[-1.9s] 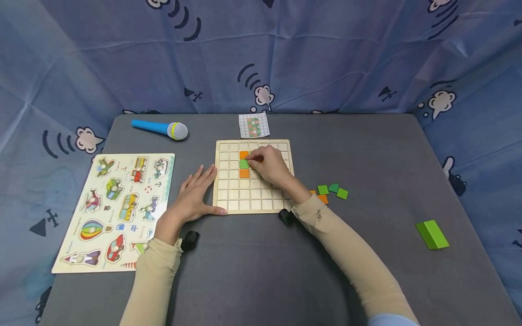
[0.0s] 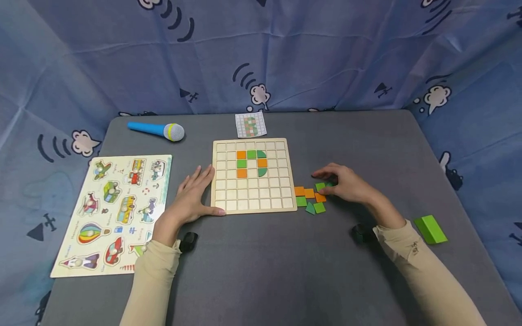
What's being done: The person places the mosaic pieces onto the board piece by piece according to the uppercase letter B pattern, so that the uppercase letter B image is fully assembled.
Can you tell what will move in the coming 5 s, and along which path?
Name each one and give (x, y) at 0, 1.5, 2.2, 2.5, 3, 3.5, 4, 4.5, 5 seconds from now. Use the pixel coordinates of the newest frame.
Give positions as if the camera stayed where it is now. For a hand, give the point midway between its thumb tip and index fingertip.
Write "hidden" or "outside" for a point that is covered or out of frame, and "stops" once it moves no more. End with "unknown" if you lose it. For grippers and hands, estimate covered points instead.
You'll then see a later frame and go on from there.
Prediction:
light green square tile: (321, 187) (321, 197) (286, 180) (269, 175) (254, 171) stops
right hand: (323, 184) (327, 198) (294, 178) (279, 172) (264, 168) (263, 170) (270, 171) (294, 173) (305, 187)

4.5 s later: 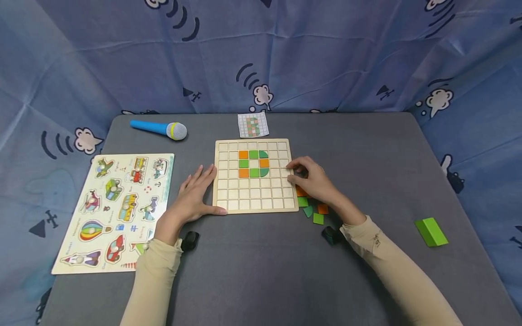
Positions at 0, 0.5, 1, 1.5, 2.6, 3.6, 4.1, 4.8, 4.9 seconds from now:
light green square tile: (303, 202) (303, 202) (303, 202) (303, 202) (304, 195) (299, 183) (259, 181) (243, 183) (243, 183)
orange square tile: (300, 192) (300, 192) (300, 192) (302, 194) (302, 185) (304, 181) stops
right hand: (296, 173) (307, 188) (308, 194) (312, 199) (310, 195) (304, 183) (270, 179) (254, 180) (254, 180)

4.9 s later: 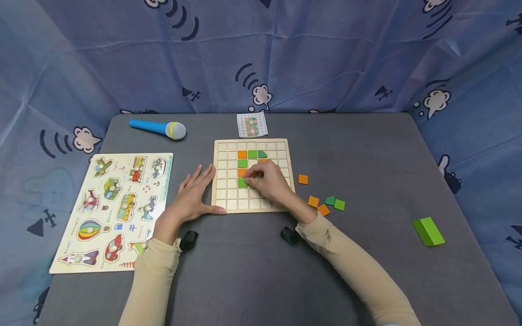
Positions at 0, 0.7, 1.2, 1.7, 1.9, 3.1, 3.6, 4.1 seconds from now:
orange square tile: (303, 179) (303, 179) (303, 179) (294, 175) (283, 177) (254, 182) stops
right hand: (253, 180) (276, 183) (307, 177) (302, 176) (291, 178) (264, 182) (292, 183) (309, 205)

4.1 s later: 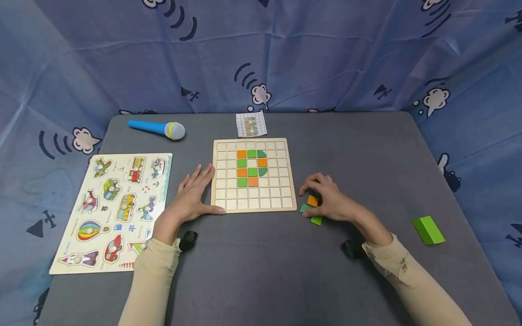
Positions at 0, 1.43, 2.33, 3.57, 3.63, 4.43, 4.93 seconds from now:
orange square tile: (312, 200) (312, 200) (312, 200) (312, 200) (312, 200) (319, 198) (304, 187)
dark green quarter-circle tile: (305, 208) (275, 182) (263, 181) stops
right hand: (309, 205) (279, 183) (270, 181) (318, 183) (319, 185) (327, 201) (313, 186)

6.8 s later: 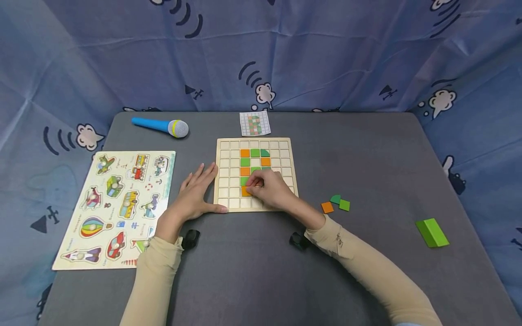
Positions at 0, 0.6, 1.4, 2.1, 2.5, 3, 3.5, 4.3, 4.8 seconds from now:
light green square tile: (320, 220) (320, 220) (320, 220) (320, 220) (319, 218) (313, 203) (304, 189) (271, 188) (267, 188)
right hand: (256, 188) (254, 189) (292, 186) (328, 192) (326, 213) (320, 204) (311, 188) (280, 186) (273, 181)

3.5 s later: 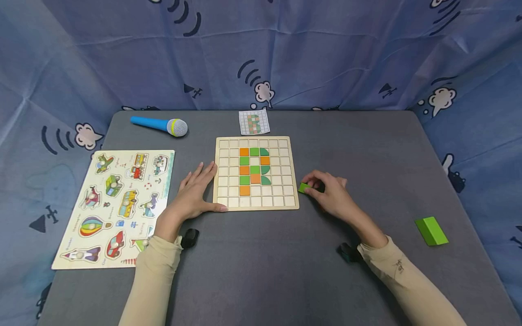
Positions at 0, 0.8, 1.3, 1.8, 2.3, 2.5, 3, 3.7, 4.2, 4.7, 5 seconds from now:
light green square tile: (303, 188) (270, 187) (266, 187) stops
dark green quarter-circle tile: (328, 196) (328, 196) (328, 196) (328, 196) (328, 196) (328, 196) (328, 196) (328, 196) (327, 197) (318, 196) (305, 197)
right hand: (311, 187) (279, 185) (272, 180) (272, 181) (275, 183) (276, 183) (294, 183) (334, 202) (328, 199) (316, 197) (306, 200)

